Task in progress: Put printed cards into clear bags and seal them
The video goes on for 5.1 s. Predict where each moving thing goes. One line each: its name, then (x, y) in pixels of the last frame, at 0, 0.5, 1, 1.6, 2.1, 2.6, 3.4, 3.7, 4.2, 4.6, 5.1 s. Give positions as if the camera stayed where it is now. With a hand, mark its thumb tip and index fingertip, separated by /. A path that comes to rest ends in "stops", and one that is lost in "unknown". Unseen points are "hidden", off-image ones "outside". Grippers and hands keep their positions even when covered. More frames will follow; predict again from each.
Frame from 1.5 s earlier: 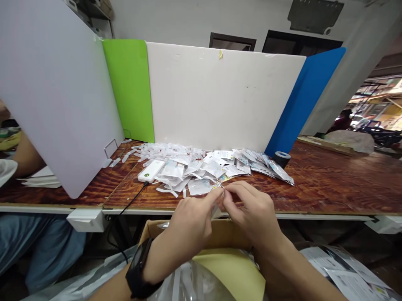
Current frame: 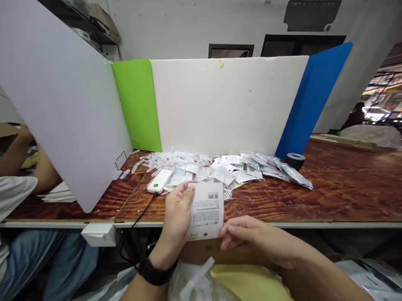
printed card in clear bag: (206, 211) (226, 232) (238, 251) (236, 252) (233, 248) (223, 252) hidden hidden hidden hidden hidden
printed card in clear bag: hidden hidden hidden hidden hidden hidden hidden (226, 183) (225, 214) (225, 215) (239, 217)
left hand: (200, 183)/(199, 185) (217, 198)/(218, 196) (214, 217)/(217, 222) (214, 218)/(209, 213) (222, 210)/(206, 213) (208, 209)/(205, 195) (214, 208)/(211, 196) (200, 191)/(197, 180) (223, 175)/(219, 177) (221, 177)/(217, 181) (235, 205)/(241, 187)
right hand: (224, 224)/(225, 238) (239, 202)/(229, 196) (265, 224)/(254, 229) (251, 218)/(248, 212) (236, 211)/(240, 208) (244, 220)/(236, 214) (218, 183)/(218, 177) (235, 167)/(232, 156) (237, 188)/(232, 184) (250, 190)/(244, 173) (247, 194)/(239, 192)

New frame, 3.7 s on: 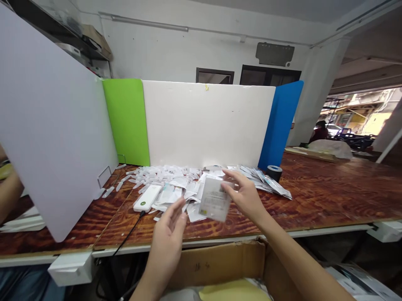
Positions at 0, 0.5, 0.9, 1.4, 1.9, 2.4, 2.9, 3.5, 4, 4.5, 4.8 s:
printed card in clear bag: (215, 199) (215, 232) (215, 234) (228, 234) (227, 241) (207, 229) (208, 234) (209, 235) (223, 247) (226, 245) (225, 244)
left hand: (191, 209)/(187, 198) (211, 193)/(208, 194) (209, 195)/(206, 198) (223, 222)/(228, 203) (221, 224)/(225, 212) (199, 196)/(196, 195) (201, 198)/(199, 197) (199, 197)/(195, 197) (203, 217)/(201, 219) (207, 225)/(206, 229) (205, 224)/(209, 215)
right hand: (222, 183)/(220, 172) (224, 205)/(220, 200) (235, 206)/(230, 190) (233, 210)/(225, 209) (245, 200)/(242, 207) outside (224, 211)/(220, 202) (228, 207)/(226, 188) (240, 215)/(234, 215) (242, 222)/(242, 222) (240, 216)/(236, 210)

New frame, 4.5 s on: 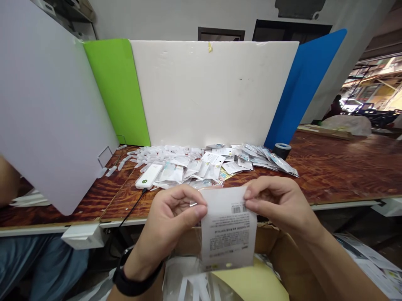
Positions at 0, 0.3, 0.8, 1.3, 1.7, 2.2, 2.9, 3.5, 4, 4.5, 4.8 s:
printed card in clear bag: (228, 228) (227, 226) (227, 214) (219, 216) (219, 217) (226, 146) stops
printed card in clear bag: hidden hidden hidden hidden hidden hidden (206, 210) (207, 213) (219, 207) (201, 211) (201, 208)
white adhesive backing strip: hidden hidden hidden hidden hidden hidden (207, 164) (212, 171) (239, 162) (281, 148) hidden
left hand: (205, 204)/(204, 207) (203, 203)/(207, 193) (207, 195)/(211, 184) (205, 190)/(200, 182) (185, 178)/(181, 169) (186, 180)/(183, 173) (202, 181)/(203, 183) (205, 185)/(208, 187) (219, 205)/(228, 185) (195, 179)/(191, 180) (189, 176)/(187, 176)
right hand: (247, 200)/(247, 199) (244, 193)/(240, 187) (229, 189)/(237, 182) (234, 196)/(229, 192) (231, 180)/(223, 178) (212, 181)/(208, 183) (215, 195)/(211, 183) (227, 190)/(218, 182) (229, 192)/(219, 193) (290, 179)/(294, 175) (201, 277)/(202, 278)

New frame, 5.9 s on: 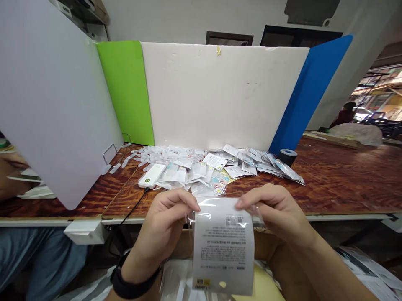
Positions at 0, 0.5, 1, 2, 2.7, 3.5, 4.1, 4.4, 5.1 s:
printed card in clear bag: (223, 247) (228, 250) (221, 224) (220, 156) (233, 150) stops
printed card in clear bag: hidden hidden hidden hidden (211, 172) (209, 216) (218, 209) (222, 207) (205, 205)
left hand: (197, 206)/(198, 211) (205, 214)/(194, 204) (210, 207)/(205, 199) (155, 203)/(162, 188) (176, 186)/(171, 172) (208, 172)/(204, 176) (218, 193)/(228, 193) (217, 197)/(225, 183) (202, 171)/(195, 175)
right hand: (245, 206)/(239, 209) (242, 208)/(238, 200) (219, 203)/(232, 192) (222, 176)/(217, 174) (217, 165)/(215, 153) (217, 191)/(216, 181) (226, 188)/(215, 183) (230, 186)/(219, 188) (263, 209)/(257, 210)

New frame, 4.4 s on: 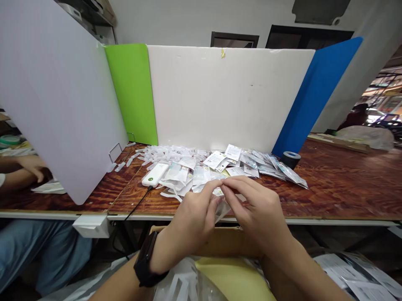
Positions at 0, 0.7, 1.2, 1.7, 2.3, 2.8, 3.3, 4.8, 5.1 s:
printed card in clear bag: (221, 207) (205, 205) (204, 201) (216, 229) (220, 235) (220, 221) (212, 245) hidden hidden
printed card in clear bag: hidden hidden hidden hidden hidden hidden hidden (211, 207) (226, 213)
white adhesive backing strip: hidden hidden hidden hidden hidden hidden hidden (229, 168) (217, 189)
left hand: (217, 198)/(226, 184) (203, 173)/(197, 175) (200, 170)/(195, 173) (207, 186)/(206, 188) (195, 212)/(190, 216) (208, 203)/(201, 199) (190, 210)/(194, 198) (211, 176)/(210, 179) (225, 200)/(228, 182)
right hand: (229, 188)/(219, 189) (260, 210)/(253, 212) (202, 286)/(196, 279) (230, 192)/(219, 188) (243, 216)/(241, 219) (217, 200)/(224, 191) (226, 211)/(215, 210) (226, 190)/(220, 181) (235, 195)/(226, 186)

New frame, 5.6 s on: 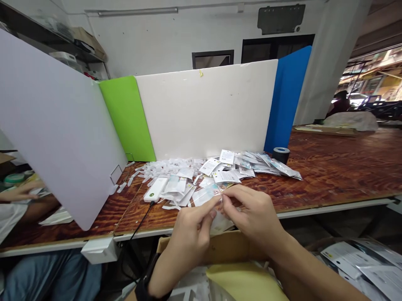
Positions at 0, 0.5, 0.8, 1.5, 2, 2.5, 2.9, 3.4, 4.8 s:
printed card in clear bag: (220, 220) (196, 208) (194, 208) (199, 219) (198, 221) (205, 236) (206, 236) (205, 225) hidden
white adhesive backing strip: (196, 222) (184, 255) hidden hidden hidden hidden hidden hidden hidden
left hand: (216, 212)/(224, 197) (188, 184)/(185, 185) (187, 185)/(184, 185) (189, 190)/(188, 191) (186, 190)/(186, 190) (186, 206)/(186, 209) (189, 214)/(183, 208) (192, 204)/(188, 197) (172, 189)/(173, 181)
right hand: (224, 195)/(220, 203) (203, 284)/(194, 269) (209, 207)/(214, 218) (213, 201)/(212, 179) (213, 195)/(215, 173) (225, 206)/(218, 212) (221, 211)/(219, 206) (207, 199)/(213, 194) (214, 191)/(208, 186)

